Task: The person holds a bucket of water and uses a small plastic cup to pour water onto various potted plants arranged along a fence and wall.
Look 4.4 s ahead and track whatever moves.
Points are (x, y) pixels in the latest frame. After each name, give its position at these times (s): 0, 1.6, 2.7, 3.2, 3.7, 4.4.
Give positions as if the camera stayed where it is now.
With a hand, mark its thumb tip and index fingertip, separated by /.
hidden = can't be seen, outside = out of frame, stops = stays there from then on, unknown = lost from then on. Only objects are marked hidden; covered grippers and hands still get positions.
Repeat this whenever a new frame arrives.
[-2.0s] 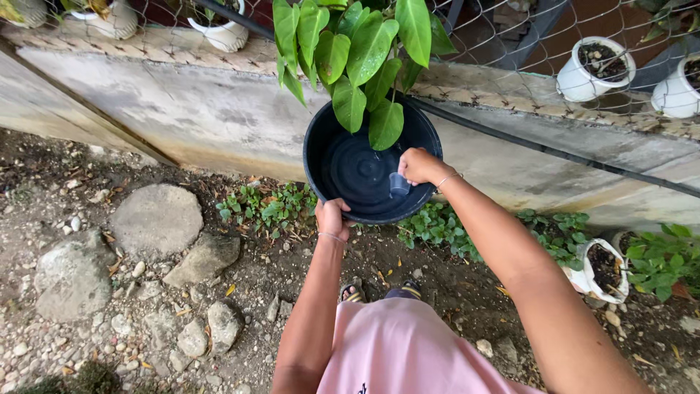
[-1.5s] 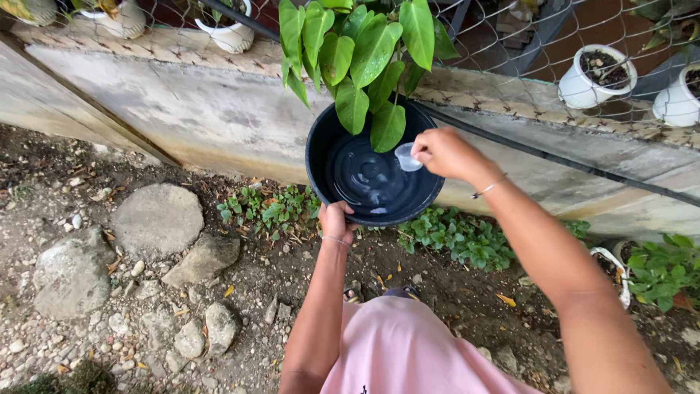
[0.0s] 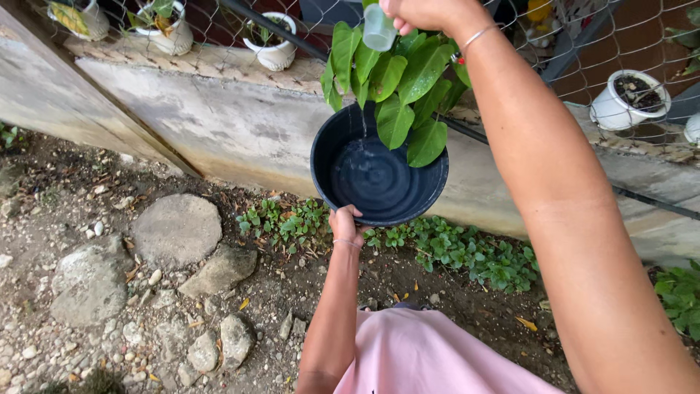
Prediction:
small clear plastic cup: (378, 28) (458, 33) (413, 190) (414, 166) (400, 54) (356, 26)
right hand: (386, 1)/(387, 8) (489, 21)/(486, 30) (420, 186)/(417, 186) (428, 169)/(422, 169) (410, 40)/(405, 41) (359, 6)/(358, 10)

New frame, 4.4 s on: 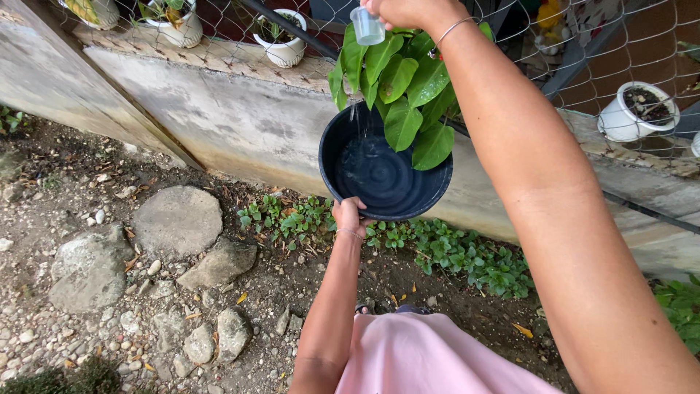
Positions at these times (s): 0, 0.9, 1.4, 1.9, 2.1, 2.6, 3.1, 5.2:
dark blue plastic bucket: (385, 159) (394, 164) (395, 164) (396, 163) (396, 165) (396, 169) (399, 169) (404, 168)
small clear plastic cup: (367, 26) hidden hidden hidden (441, 99) (416, 205) (425, 190) (431, 27)

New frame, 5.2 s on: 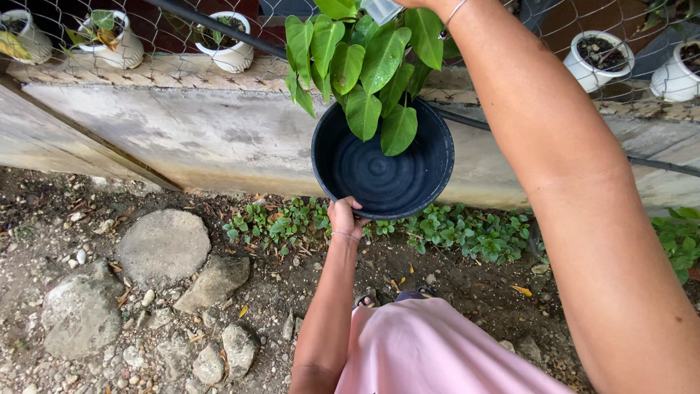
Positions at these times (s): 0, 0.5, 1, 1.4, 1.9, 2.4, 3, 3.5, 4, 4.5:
dark blue plastic bucket: (382, 155) (379, 155) (381, 155) (383, 156) (388, 158) (391, 162) (409, 167) (454, 170) (504, 165) (535, 158)
small clear plastic cup: (382, 9) (397, 30) (412, 50) (400, 22) (421, 71) (419, 187) (439, 175) (484, 167) (534, 159) (603, 101)
left hand: (356, 203)/(351, 192) (354, 203)/(349, 191) (356, 203)/(350, 192) (356, 204)/(351, 190) (359, 206)/(353, 194) (366, 212)/(360, 200) (388, 218)/(381, 207) (429, 223)/(423, 211) (468, 216)/(460, 204) (490, 207)/(482, 194)

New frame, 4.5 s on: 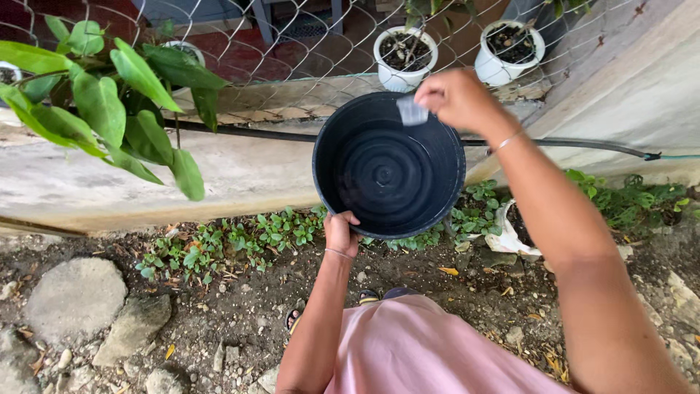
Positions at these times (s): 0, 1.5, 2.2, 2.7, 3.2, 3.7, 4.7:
dark blue plastic bucket: (388, 165) (394, 165) (397, 176) (384, 181) (383, 176) (387, 169) (310, 186)
small clear plastic cup: (412, 111) (413, 191) (443, 137) (511, 59) (517, 55) (414, 182) (317, 169)
left hand: (354, 219)/(347, 206) (358, 218)/(352, 204) (358, 224)/(354, 210) (348, 228)/(344, 215) (347, 227)/(343, 212) (351, 220)/(345, 207) (291, 246)/(283, 235)
right hand: (422, 102)/(416, 101) (420, 179)/(415, 179) (459, 133)/(455, 130) (527, 39)/(518, 40) (533, 50)/(527, 49) (427, 170)/(419, 171) (328, 170)/(325, 167)

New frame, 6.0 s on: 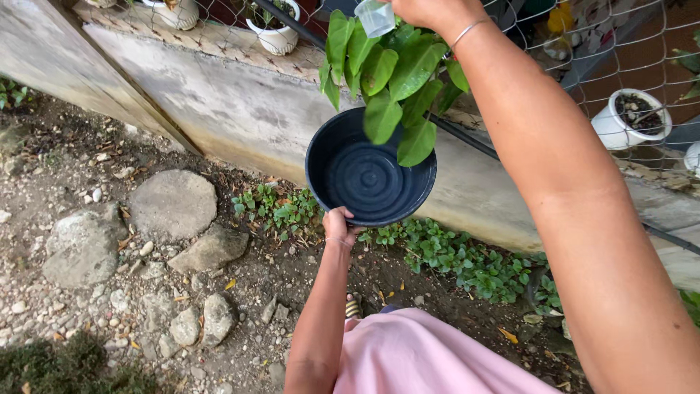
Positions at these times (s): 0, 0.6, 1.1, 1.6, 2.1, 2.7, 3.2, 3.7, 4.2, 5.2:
dark blue plastic bucket: (371, 166) (379, 155) (382, 158) (381, 160) (373, 164) (364, 167) (366, 166) (371, 167) (383, 166) (397, 170)
small clear plastic cup: hidden hidden (408, 27) (438, 41) (371, 173) (391, 191) (381, 178) (385, 108) (432, 48) (486, 51)
left hand: (348, 211)/(347, 205) (352, 195)/(348, 184) (353, 201)/(350, 186) (352, 203)/(350, 192) (349, 209)/(345, 201) (338, 213)/(332, 195) (340, 212)/(334, 196) (344, 211)/(341, 197) (353, 210)/(349, 197) (363, 211)/(361, 196)

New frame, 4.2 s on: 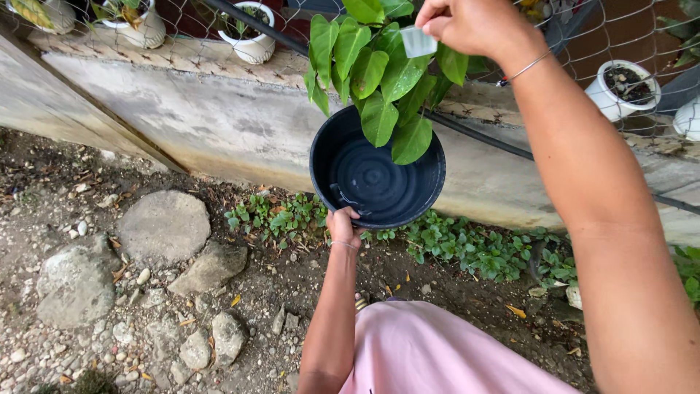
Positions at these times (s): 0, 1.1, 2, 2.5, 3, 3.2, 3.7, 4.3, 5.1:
dark blue plastic bucket: (377, 165) (393, 167) (381, 168) (373, 167) (373, 167) (373, 167) (363, 168) (355, 167) (348, 164)
small clear plastic cup: (418, 42) (471, 39) (401, 66) (406, 47) (410, 29) (397, 56) (372, 186) (381, 189) (338, 49)
left hand: (354, 213)/(348, 200) (365, 213)/(359, 198) (357, 215)/(351, 202) (350, 218)/(344, 205) (351, 217)/(343, 206) (351, 219)/(344, 205) (340, 219)/(333, 206) (332, 220)/(324, 207) (327, 215)/(321, 198)
right hand: (428, 30)/(421, 23) (477, 26)/(471, 25) (405, 52)/(397, 48) unknown

